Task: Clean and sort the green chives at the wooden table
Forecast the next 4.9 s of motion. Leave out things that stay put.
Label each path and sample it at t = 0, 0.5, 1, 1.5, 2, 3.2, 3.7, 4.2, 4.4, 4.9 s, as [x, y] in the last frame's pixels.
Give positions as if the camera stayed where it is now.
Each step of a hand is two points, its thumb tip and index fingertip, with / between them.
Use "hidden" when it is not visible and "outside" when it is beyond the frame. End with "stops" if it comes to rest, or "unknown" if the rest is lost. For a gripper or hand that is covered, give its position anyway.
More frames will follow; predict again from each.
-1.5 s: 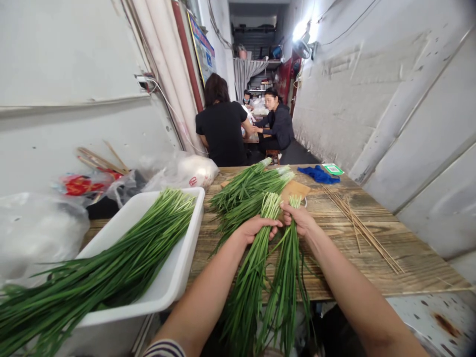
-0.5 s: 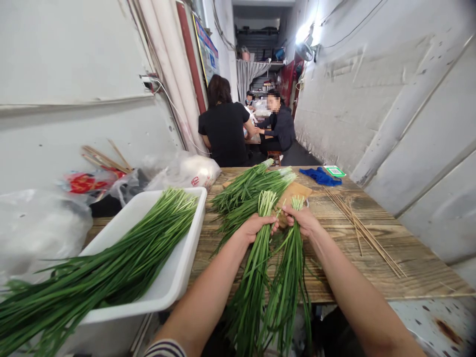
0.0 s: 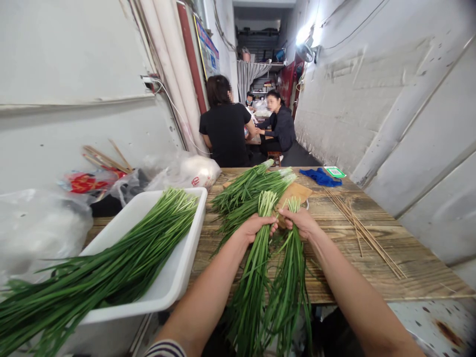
right hand: [279, 209]/[285, 214] [289, 202]/[292, 201] [281, 214]/[280, 211] [281, 213]/[284, 214] unknown

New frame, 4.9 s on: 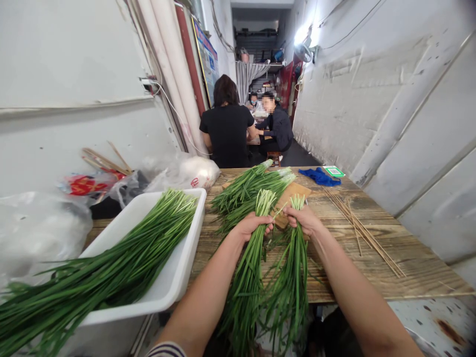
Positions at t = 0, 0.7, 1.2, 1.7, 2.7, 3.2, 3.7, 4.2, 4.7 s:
right hand: [282, 210]/[288, 212] [285, 210]/[288, 212] [288, 202]/[294, 207] [286, 204]/[292, 208] [278, 215]/[276, 210] [276, 216]/[278, 219] [284, 212]/[285, 214] [279, 211]/[287, 215] [277, 211]/[284, 216]

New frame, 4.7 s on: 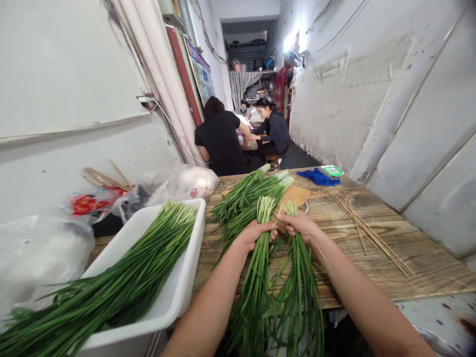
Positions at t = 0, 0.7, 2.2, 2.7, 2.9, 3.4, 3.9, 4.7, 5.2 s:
smaller bunch of green chives: [302, 270] [297, 268] [294, 268] [295, 267] [296, 268] [290, 266] stops
left hand: [278, 225]/[276, 228] [276, 226]/[276, 227] [276, 224]/[274, 226] [269, 221]/[269, 223] stops
right hand: [276, 215]/[284, 220] [280, 208]/[282, 213] [280, 209]/[288, 213] [280, 213]/[281, 210] [278, 216]/[282, 214] [282, 206]/[288, 211] [287, 203]/[295, 211] [285, 205]/[292, 209] [278, 210]/[285, 214]

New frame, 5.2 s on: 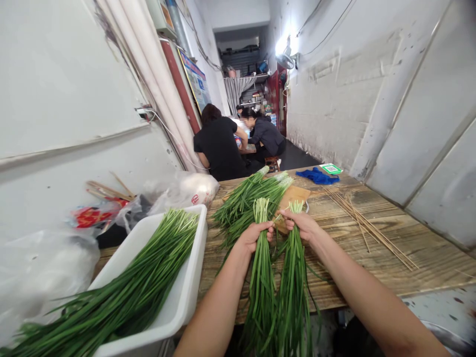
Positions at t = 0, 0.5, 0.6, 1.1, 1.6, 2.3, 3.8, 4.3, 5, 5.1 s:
right hand: [279, 211]/[286, 215] [292, 198]/[298, 204] [288, 201]/[290, 207] [290, 198]/[294, 204] [283, 204]/[287, 211] [280, 212]/[290, 216] [281, 212]/[287, 215] [280, 213]/[288, 216] [293, 202]/[300, 207] [293, 201]/[300, 208]

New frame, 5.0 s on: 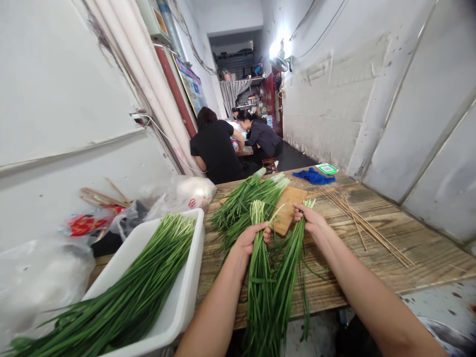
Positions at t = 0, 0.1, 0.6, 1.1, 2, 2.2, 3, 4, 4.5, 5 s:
left hand: [269, 224]/[268, 227] [269, 223]/[268, 227] [269, 223]/[270, 227] [278, 228]/[279, 230] [277, 226]/[278, 227] [277, 227]/[278, 228] [277, 225]/[276, 229] stops
right hand: [290, 203]/[297, 207] [289, 201]/[297, 209] [283, 206]/[290, 212] [280, 208]/[284, 214] [278, 210]/[287, 214] [276, 211]/[286, 215] [276, 214]/[285, 215] [279, 211]/[287, 215] [278, 213]/[286, 218] [276, 215]/[284, 218]

